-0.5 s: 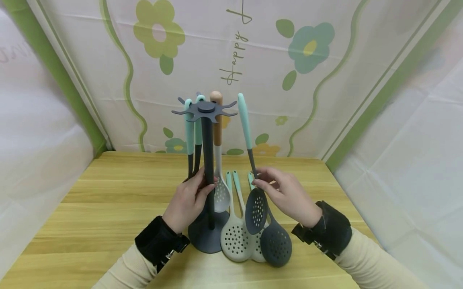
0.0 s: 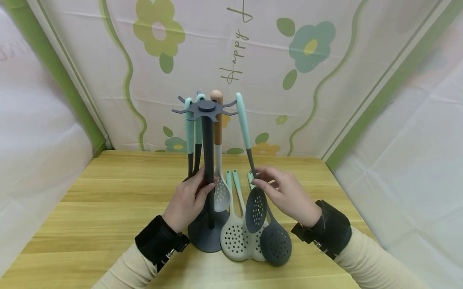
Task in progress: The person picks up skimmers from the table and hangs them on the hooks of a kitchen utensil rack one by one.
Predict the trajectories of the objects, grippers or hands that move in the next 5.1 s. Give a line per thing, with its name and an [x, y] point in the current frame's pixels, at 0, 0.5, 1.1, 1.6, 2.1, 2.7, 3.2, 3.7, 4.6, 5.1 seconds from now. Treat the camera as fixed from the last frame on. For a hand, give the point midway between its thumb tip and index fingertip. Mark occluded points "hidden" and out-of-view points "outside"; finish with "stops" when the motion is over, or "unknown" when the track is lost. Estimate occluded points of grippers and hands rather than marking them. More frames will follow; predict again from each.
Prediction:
dark gray skimmer with mint handle: [252, 167] [250, 167] [250, 166] [251, 166] [258, 164] [256, 165] [249, 166] [241, 167] [235, 164] [234, 165]
right hand: [253, 179] [251, 178] [251, 179] [252, 176] [260, 172] [258, 173] [251, 176] [241, 176] [235, 173] [234, 173]

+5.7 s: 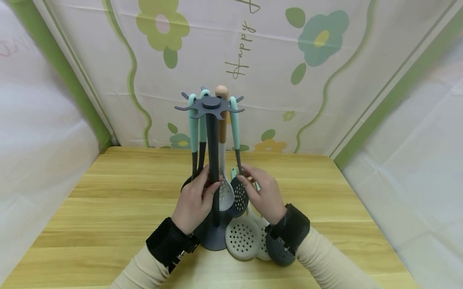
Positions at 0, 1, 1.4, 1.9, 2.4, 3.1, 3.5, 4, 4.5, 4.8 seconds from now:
dark gray skimmer with mint handle: [274, 241] [274, 241] [274, 241] [274, 241] [274, 241] [274, 241] [274, 241] [274, 241] [274, 241] [279, 218]
right hand: [238, 172] [255, 176] [258, 179] [263, 183] [267, 188] [271, 194] [272, 199] [272, 204] [271, 206] [272, 209]

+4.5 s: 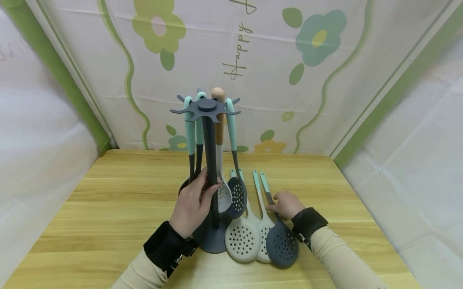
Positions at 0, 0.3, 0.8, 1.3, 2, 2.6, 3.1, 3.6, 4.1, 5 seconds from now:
dark gray skimmer with mint handle: [278, 220] [278, 220] [280, 220] [282, 217] [284, 209] [283, 206] [282, 204] [282, 203] [282, 201] [279, 200]
right hand: [271, 207] [271, 210] [275, 211] [277, 206] [278, 198] [276, 197] [276, 195] [277, 194] [276, 192] [273, 194]

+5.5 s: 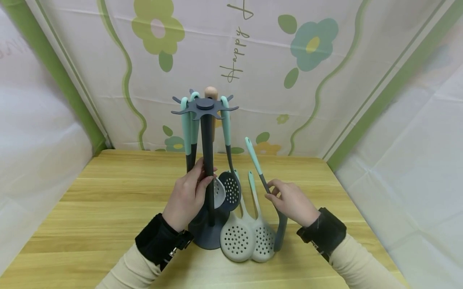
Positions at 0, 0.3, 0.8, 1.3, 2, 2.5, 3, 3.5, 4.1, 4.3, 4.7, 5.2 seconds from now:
dark gray skimmer with mint handle: [272, 197] [273, 195] [271, 192] [268, 186] [262, 182] [256, 180] [254, 177] [252, 175] [249, 174] [248, 174] [242, 174] [238, 172]
right hand: [267, 193] [267, 192] [267, 189] [265, 186] [258, 184] [253, 183] [251, 182] [249, 179] [247, 178] [245, 178] [239, 179] [235, 180]

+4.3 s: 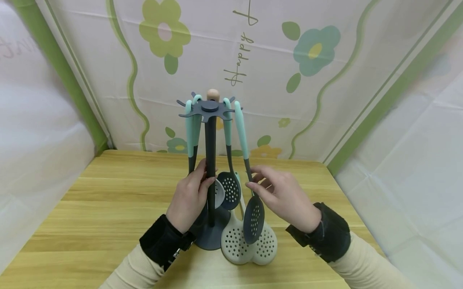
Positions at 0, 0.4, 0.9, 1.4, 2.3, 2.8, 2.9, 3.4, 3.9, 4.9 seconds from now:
dark gray skimmer with mint handle: [250, 177] [245, 176] [241, 174] [236, 170] stops
right hand: [247, 181] [242, 181] [238, 182] [236, 186] [243, 190] [250, 192] [252, 193] [257, 198] [259, 203] [255, 209]

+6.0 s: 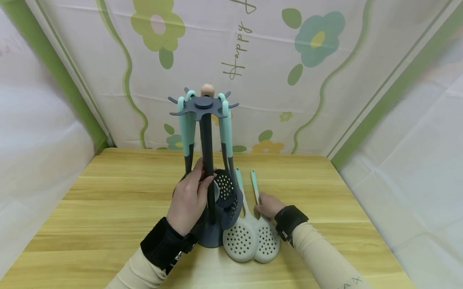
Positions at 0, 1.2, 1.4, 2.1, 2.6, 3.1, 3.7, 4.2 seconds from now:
white skimmer with mint handle: [262, 217] [262, 217] [262, 217] [262, 217] [262, 215] [263, 212] [267, 207] [270, 202]
right hand: [258, 209] [257, 209] [257, 210] [257, 210] [257, 207] [258, 205] [262, 197] [265, 193]

